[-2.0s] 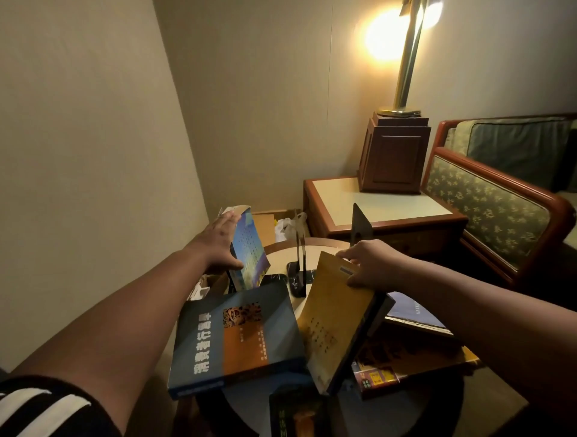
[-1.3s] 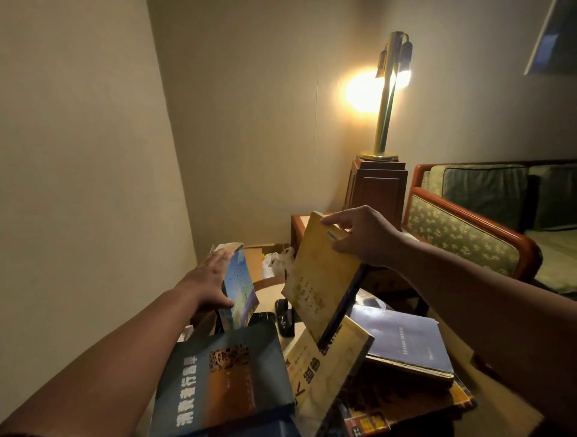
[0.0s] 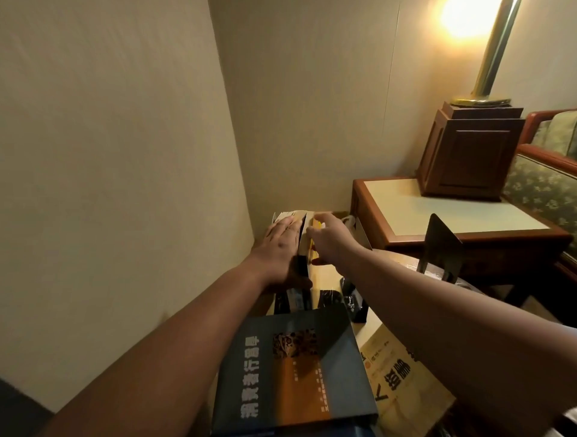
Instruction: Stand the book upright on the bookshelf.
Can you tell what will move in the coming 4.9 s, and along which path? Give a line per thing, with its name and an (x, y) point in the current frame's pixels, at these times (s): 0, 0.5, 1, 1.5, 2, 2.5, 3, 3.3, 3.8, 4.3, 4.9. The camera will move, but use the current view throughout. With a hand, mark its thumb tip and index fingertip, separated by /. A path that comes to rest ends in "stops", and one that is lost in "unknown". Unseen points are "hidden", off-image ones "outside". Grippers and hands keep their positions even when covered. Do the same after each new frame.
mustard yellow book: (313, 261) (302, 264) (299, 263) (301, 260) (305, 264) (308, 262) (308, 262) (308, 262) (308, 262) (308, 262) hidden
cream book with black Chinese title: (401, 383) (401, 383) (401, 383) (401, 383) (425, 383) (441, 386) (393, 260) (351, 241) (319, 260) (317, 262) (313, 263)
left hand: (313, 282)/(299, 215) (302, 279)/(294, 213) (302, 274)/(298, 216) (302, 281)/(291, 215) (304, 284)/(296, 218) (306, 287)/(298, 222) (312, 284)/(300, 217) (312, 283)/(307, 223) (316, 278)/(309, 223) (312, 277)/(305, 217) (294, 250)/(296, 214)
right hand: (308, 226)/(311, 217) (302, 240)/(299, 239) (295, 238)/(300, 236) (360, 273)/(352, 273) (419, 338)/(408, 303) (419, 325)/(391, 282) (380, 211)/(362, 175) (343, 197)/(329, 174) (312, 214)/(303, 200) (312, 213)/(303, 204) (305, 225)/(307, 220)

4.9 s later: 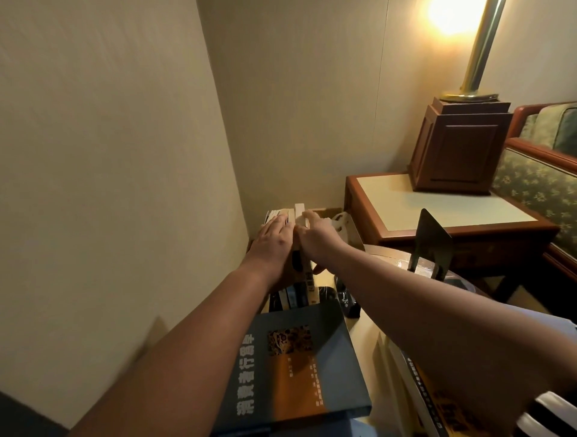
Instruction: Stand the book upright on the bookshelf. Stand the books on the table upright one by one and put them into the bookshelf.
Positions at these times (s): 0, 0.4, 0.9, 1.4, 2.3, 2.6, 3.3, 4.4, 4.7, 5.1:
gray-blue book with leopard cover: (292, 365) (292, 365) (292, 365) (286, 364) (328, 347) (360, 316) (370, 267) (320, 258) stops
left hand: (288, 248)/(289, 212) (292, 259)/(294, 215) (300, 270)/(294, 215) (306, 273)/(290, 216) (305, 279)/(290, 221) (308, 280)/(291, 221) (311, 276)/(297, 219) (295, 253)/(300, 213) (297, 247)/(300, 214) (308, 261)/(313, 203)
right hand: (298, 223)/(300, 218) (301, 227)/(309, 218) (291, 230)/(298, 225) (324, 324)/(331, 291) (355, 321)/(356, 262) (366, 279)/(353, 222) (367, 216)/(356, 178) (302, 210)/(323, 195) (314, 208)/(342, 202) (319, 209)/(317, 217)

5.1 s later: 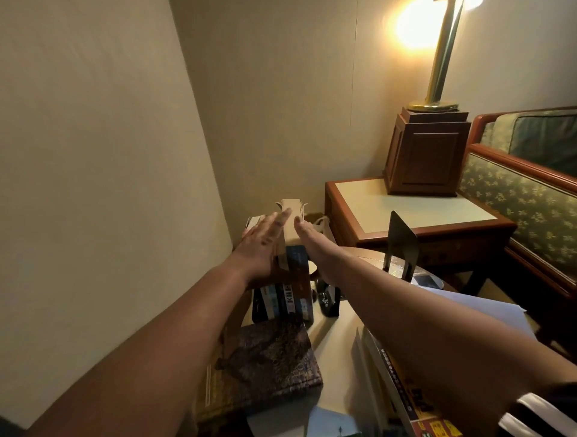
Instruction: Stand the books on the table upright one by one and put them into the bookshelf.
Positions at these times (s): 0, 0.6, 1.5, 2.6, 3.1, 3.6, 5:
thick brown illustrated book: (261, 368) (261, 368) (269, 386) (267, 388) (264, 386) (269, 390) (343, 288)
left hand: (286, 264)/(289, 209) (291, 273)/(289, 217) (288, 276)/(286, 217) (291, 274)/(287, 217) (292, 274)/(287, 218) (287, 278)/(285, 222) (291, 273)/(291, 219)
right hand: (294, 214)/(293, 222) (295, 334)/(304, 310) (312, 384)/(320, 335) (292, 393)/(298, 344) (292, 389)/(295, 342) (304, 379)/(298, 339) (339, 246)/(326, 231)

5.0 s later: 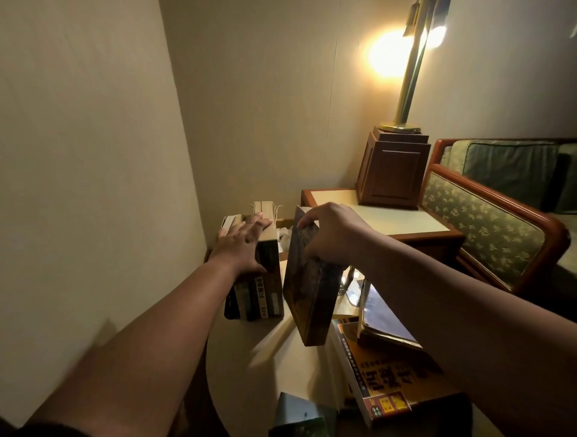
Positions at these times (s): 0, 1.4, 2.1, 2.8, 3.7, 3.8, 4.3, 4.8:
thick brown illustrated book: (311, 275) (296, 265) (287, 263) (286, 260) (290, 278) stops
worn lavender book: (388, 317) (388, 317) (388, 317) (388, 317) (413, 315) (415, 317) (408, 319) (408, 316)
left hand: (266, 267)/(268, 217) (264, 267)/(269, 215) (264, 268)/(267, 217) (276, 261)/(275, 217) (310, 262)/(311, 240) stops
right hand: (310, 240)/(299, 227) (302, 287)/(314, 252) (287, 299)/(299, 273) (283, 300)/(293, 280) (420, 300)/(418, 287) (426, 304)/(431, 285) (417, 309)/(425, 295) (420, 305)/(433, 277)

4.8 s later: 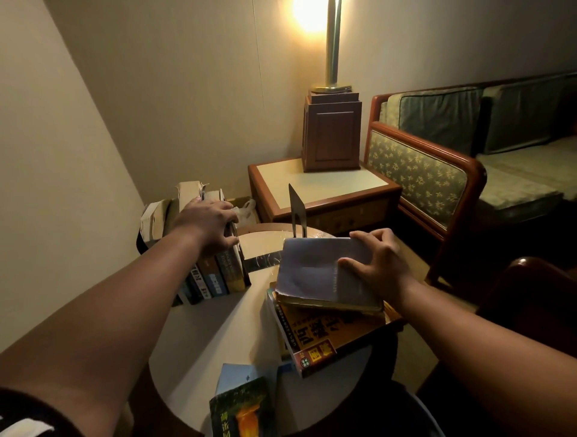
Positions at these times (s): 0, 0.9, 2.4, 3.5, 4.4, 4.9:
worn lavender book: (329, 272) (311, 275) (264, 244) (253, 260) (256, 256) (252, 249)
left hand: (241, 239)/(239, 217) (240, 239)/(238, 221) (235, 234)/(231, 202) stops
right hand: (342, 260)/(354, 232) (337, 278)/(338, 248) (261, 226)/(246, 222) (242, 255)/(247, 230) (247, 249)/(246, 235) (254, 244)/(245, 217)

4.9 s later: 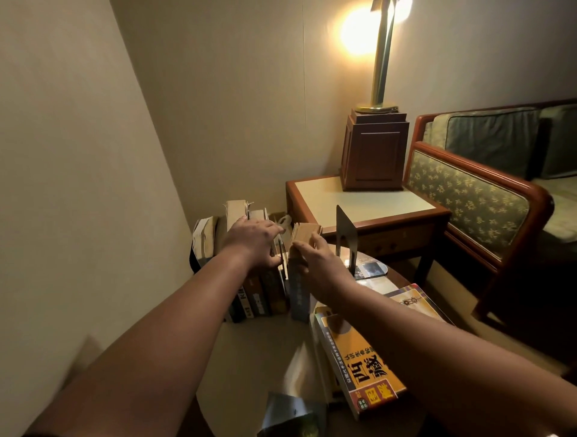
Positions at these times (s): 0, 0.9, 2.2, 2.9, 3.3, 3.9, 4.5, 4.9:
orange book with large black Chinese title: (374, 350) (374, 350) (374, 350) (378, 335) (374, 325) (388, 315) (363, 260) (328, 242)
left hand: (284, 256)/(283, 223) (283, 256)/(283, 223) (297, 253)/(305, 228) (300, 256)/(307, 230) (298, 256)/(306, 230) (299, 258)/(308, 232) (301, 256)/(307, 227) (297, 253)/(297, 236)
right hand: (303, 267)/(295, 237) (305, 253)/(303, 232) (347, 286)/(331, 266) (394, 327)/(396, 289) (397, 311)/(403, 284) (412, 291)/(395, 256) (360, 220)/(342, 202) (320, 211)/(314, 199)

